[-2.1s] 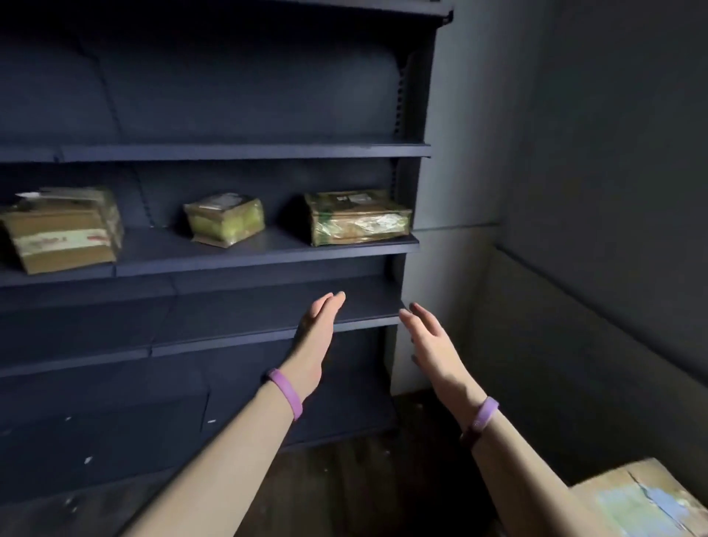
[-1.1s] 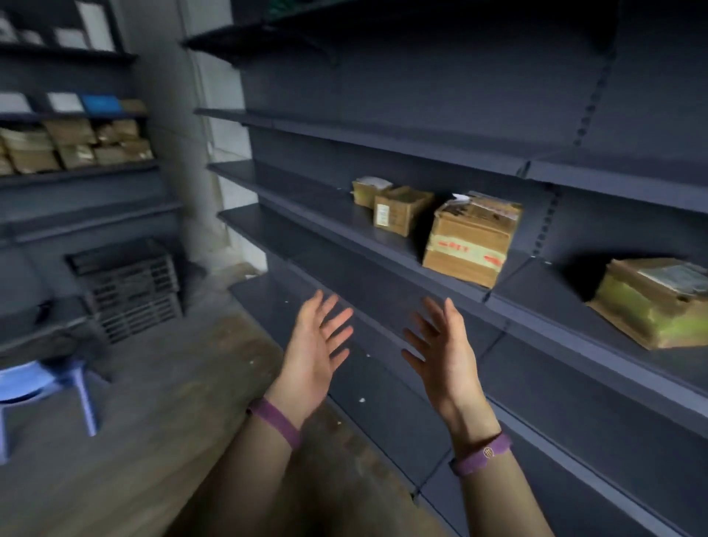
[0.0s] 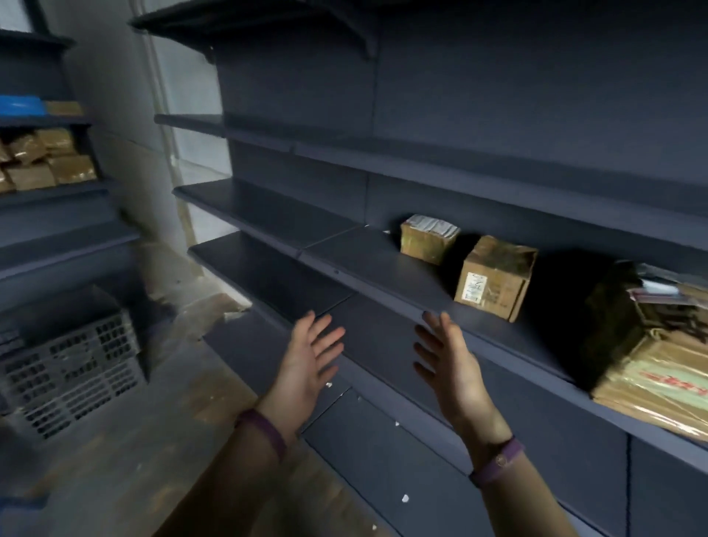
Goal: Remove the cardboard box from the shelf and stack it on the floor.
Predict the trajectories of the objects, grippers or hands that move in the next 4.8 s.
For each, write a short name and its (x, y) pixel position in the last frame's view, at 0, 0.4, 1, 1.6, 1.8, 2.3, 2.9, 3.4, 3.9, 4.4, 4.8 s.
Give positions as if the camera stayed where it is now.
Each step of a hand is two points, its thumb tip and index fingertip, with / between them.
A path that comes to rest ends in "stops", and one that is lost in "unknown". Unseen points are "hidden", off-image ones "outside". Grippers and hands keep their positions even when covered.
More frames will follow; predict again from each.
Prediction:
small flat cardboard box with large shipping label: (428, 238) (428, 238) (428, 238) (415, 235) (406, 242) (406, 284) outside outside hidden hidden hidden
left hand: (314, 312)/(336, 313) (356, 242)/(369, 248) (393, 226)/(395, 227) (394, 229)/(397, 229) (381, 237)/(389, 237) (373, 272)/(385, 273) outside outside unknown
right hand: (440, 315)/(421, 311) (434, 253)/(433, 248) (444, 244)/(447, 243) (423, 250)/(425, 238) (415, 257)/(423, 248) (421, 308)/(425, 306) outside outside unknown

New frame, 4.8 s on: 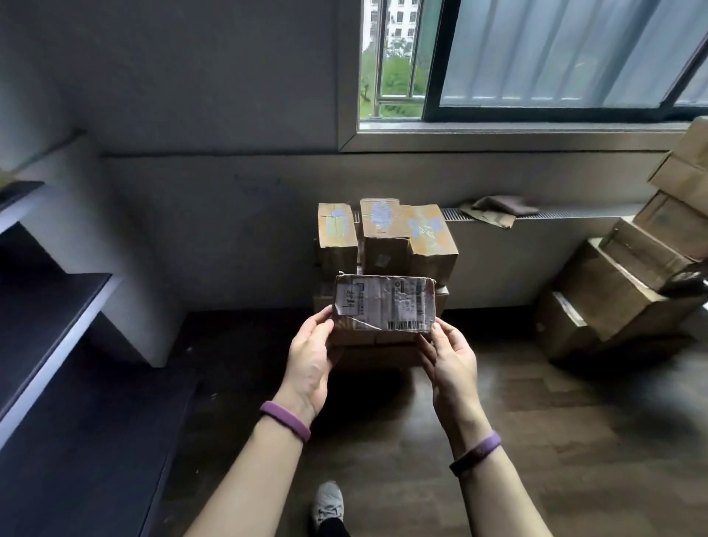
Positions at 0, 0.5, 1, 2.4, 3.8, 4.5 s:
small flat cardboard box with large shipping label: (384, 303) (372, 258) (383, 257) (386, 274) stops
left hand: (330, 321)/(339, 305) (333, 262)/(341, 257) (358, 257)/(364, 251) (344, 256)/(342, 266) unknown
right hand: (431, 325)/(426, 317) (402, 268)/(397, 265) (406, 264)/(403, 265) (377, 248)/(373, 253) unknown

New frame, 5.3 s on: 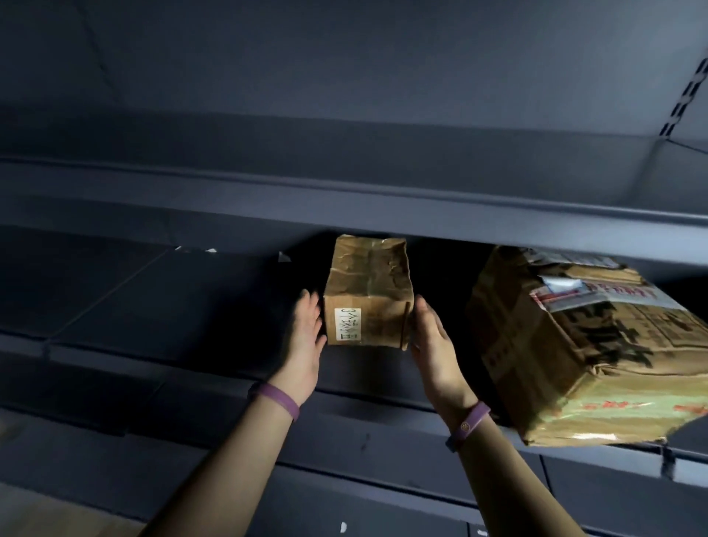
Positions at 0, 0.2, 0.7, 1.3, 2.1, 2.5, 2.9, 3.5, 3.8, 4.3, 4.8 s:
brown cardboard box with handwritten white label: (368, 291) (368, 292) (346, 411) outside hidden hidden hidden hidden hidden hidden hidden
left hand: (305, 291)/(317, 291) (314, 297)/(326, 292) (272, 434)/(308, 436) outside unknown
right hand: (414, 302)/(404, 297) (405, 306)/(401, 296) (408, 471)/(390, 425) outside unknown

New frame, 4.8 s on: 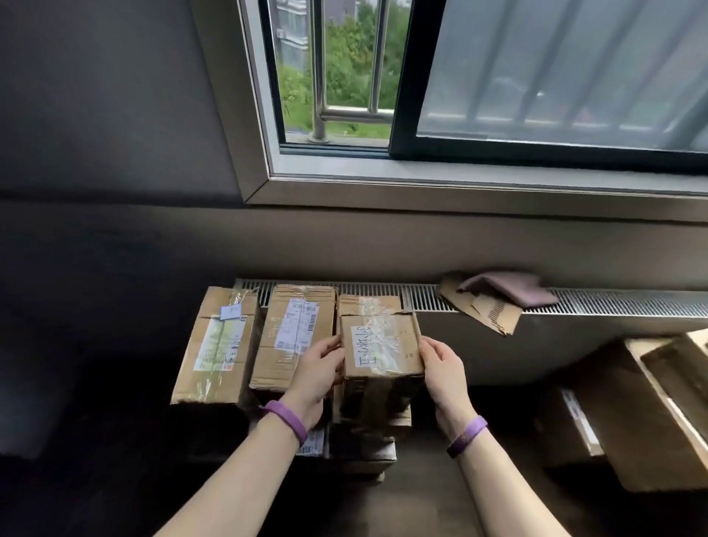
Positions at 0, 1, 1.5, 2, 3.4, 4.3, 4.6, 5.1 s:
left hand: (349, 349)/(351, 336) (328, 331)/(332, 328) (191, 334)/(157, 307) unknown
right hand: (420, 341)/(414, 337) (412, 329)/(414, 327) (248, 323)/(259, 271) outside unknown

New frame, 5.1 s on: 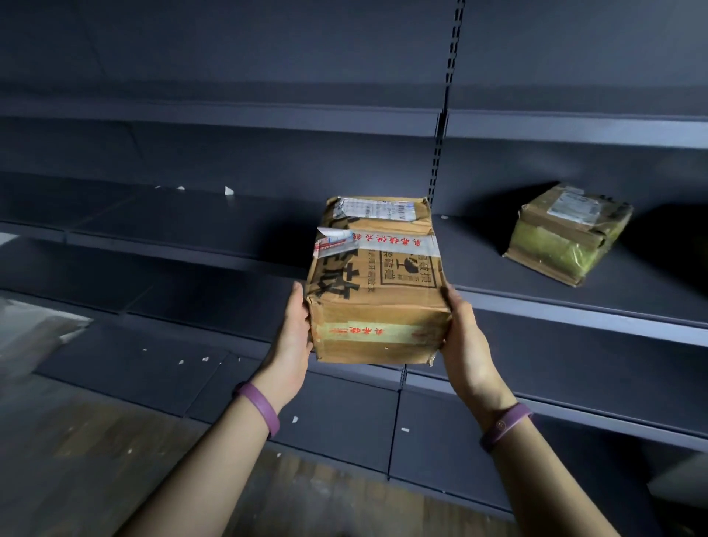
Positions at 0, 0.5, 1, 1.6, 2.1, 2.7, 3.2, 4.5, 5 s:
large printed cardboard box with red-lettered tape: (377, 280) (373, 313) (482, 351) outside hidden hidden hidden hidden hidden
left hand: (298, 283)/(330, 288) (320, 331)/(345, 335) (417, 353)/(425, 343) outside unknown
right hand: (444, 283)/(416, 279) (419, 329)/(409, 308) (530, 392)/(522, 369) outside unknown

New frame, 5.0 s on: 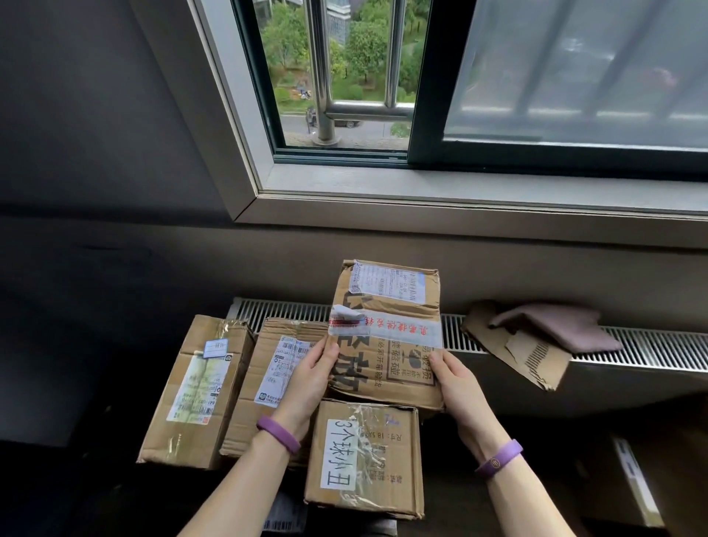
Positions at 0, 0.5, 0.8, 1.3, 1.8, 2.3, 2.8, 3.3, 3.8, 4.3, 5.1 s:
large printed cardboard box with red-lettered tape: (386, 333) (383, 338) (384, 338) (386, 354) (386, 354) hidden hidden hidden hidden hidden hidden
left hand: (337, 346)/(347, 338) (334, 353)/(344, 347) (334, 352)/(344, 349) (294, 319)/(286, 305) (61, 399)/(51, 364) unknown
right hand: (429, 353)/(413, 350) (426, 356)/(412, 351) (418, 356)/(416, 343) (406, 309)/(409, 290) (174, 362)/(196, 288) unknown

